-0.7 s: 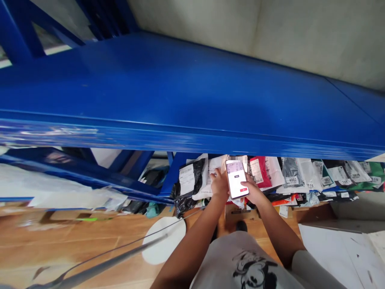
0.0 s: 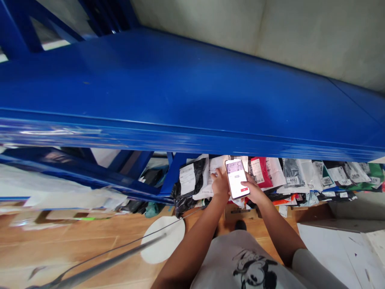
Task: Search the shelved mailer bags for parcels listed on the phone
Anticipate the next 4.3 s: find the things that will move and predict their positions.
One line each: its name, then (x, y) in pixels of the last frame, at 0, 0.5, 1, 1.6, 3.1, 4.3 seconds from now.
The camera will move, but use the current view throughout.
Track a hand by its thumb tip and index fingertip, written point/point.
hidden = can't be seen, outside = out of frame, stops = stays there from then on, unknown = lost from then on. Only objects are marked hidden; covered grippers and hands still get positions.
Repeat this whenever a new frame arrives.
smartphone: (237, 177) (244, 185) (253, 194) (269, 192) (266, 195) (243, 216)

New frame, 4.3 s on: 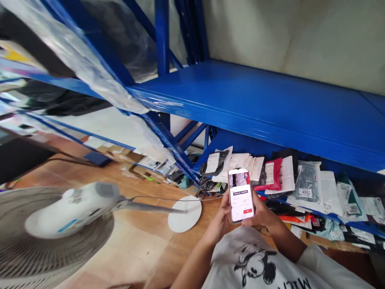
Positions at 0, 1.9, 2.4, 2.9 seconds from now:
smartphone: (241, 195) (171, 274) outside outside
left hand: (232, 205)/(236, 184) outside/(163, 258) outside outside

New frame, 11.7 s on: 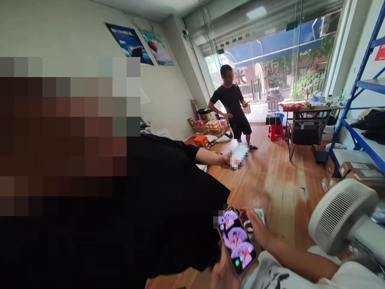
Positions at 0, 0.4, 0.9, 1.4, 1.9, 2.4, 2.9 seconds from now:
smartphone: (237, 241) outside outside hidden hidden hidden hidden
right hand: (246, 212)/(239, 215) outside/(272, 282) outside unknown

